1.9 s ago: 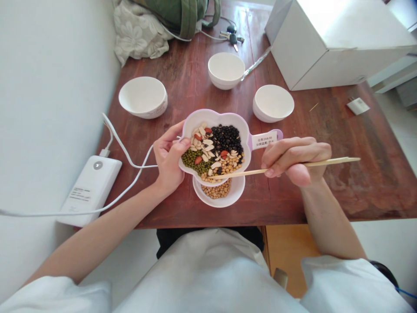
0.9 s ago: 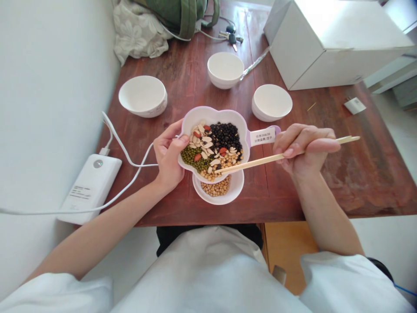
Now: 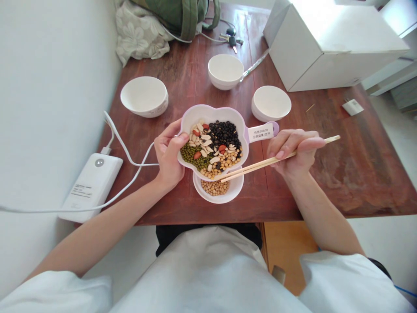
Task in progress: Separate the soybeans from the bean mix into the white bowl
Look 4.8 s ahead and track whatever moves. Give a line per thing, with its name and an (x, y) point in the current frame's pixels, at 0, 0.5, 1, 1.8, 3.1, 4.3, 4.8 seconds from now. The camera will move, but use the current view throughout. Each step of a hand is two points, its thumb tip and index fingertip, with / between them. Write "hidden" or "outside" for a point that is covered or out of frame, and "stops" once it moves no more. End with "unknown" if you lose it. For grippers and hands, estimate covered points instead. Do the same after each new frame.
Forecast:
pair of wooden chopsticks: (276, 159) (278, 155) (276, 155) (270, 151) (267, 152) (263, 153) (261, 154)
right hand: (314, 141)/(278, 159) (337, 129)/(285, 153) (330, 128)/(280, 154) (300, 123)/(284, 138) (294, 122)/(281, 132) (286, 123)/(277, 132) (285, 123)/(276, 133)

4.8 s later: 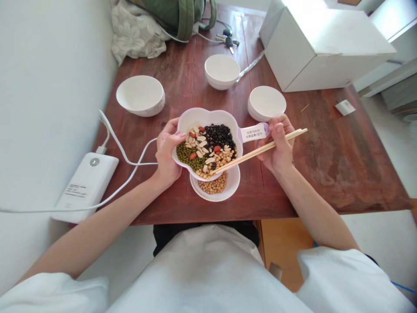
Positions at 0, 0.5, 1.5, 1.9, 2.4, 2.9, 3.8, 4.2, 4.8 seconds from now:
pair of wooden chopsticks: (257, 152) (258, 152) (256, 152) (272, 143) (282, 149) (278, 151) (285, 157) (284, 158) (282, 155)
left hand: (185, 135)/(189, 122) (185, 135)/(190, 122) (185, 133)/(192, 133) (183, 136)/(192, 128) (187, 137)/(196, 128) (187, 136)/(197, 129) stops
right hand: (279, 121)/(271, 132) (278, 122)/(271, 132) (277, 122)/(271, 131) (314, 117)/(283, 140) (326, 136)/(288, 154) (308, 153)/(280, 157) (320, 165)/(280, 167) (312, 169)/(278, 171) (314, 151)/(280, 165)

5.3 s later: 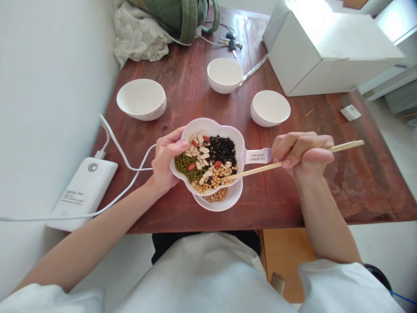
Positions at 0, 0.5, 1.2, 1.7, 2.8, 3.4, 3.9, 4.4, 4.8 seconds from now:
pair of wooden chopsticks: (285, 163) (285, 162) (281, 160) (276, 167) (271, 177) (272, 176) (271, 176) (274, 177) (275, 179)
right hand: (329, 160)/(287, 170) (330, 157)/(285, 170) (330, 150)/(289, 166) (321, 164)/(280, 176) (289, 199)/(265, 189) (293, 190)/(267, 185) (301, 189)/(272, 186) (298, 198)/(270, 189) (300, 200)/(272, 191)

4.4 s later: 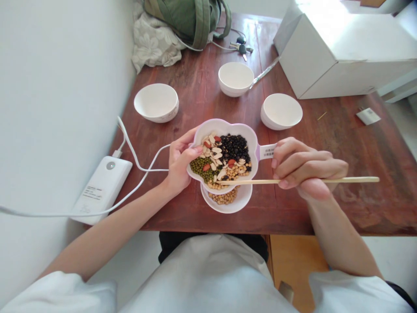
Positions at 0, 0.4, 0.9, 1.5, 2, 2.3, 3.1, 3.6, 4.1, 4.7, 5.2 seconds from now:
pair of wooden chopsticks: (288, 181) (290, 183) (291, 182) (286, 181) (284, 180) (284, 180) (296, 157) (287, 157) (284, 158) stops
right hand: (315, 203)/(284, 192) (318, 205)/(285, 195) (318, 205)/(285, 195) (322, 194)/(285, 190) (303, 201)/(280, 191) (303, 199)/(279, 191) (352, 137)/(309, 157) (330, 134)/(296, 158) (334, 133)/(296, 158) stops

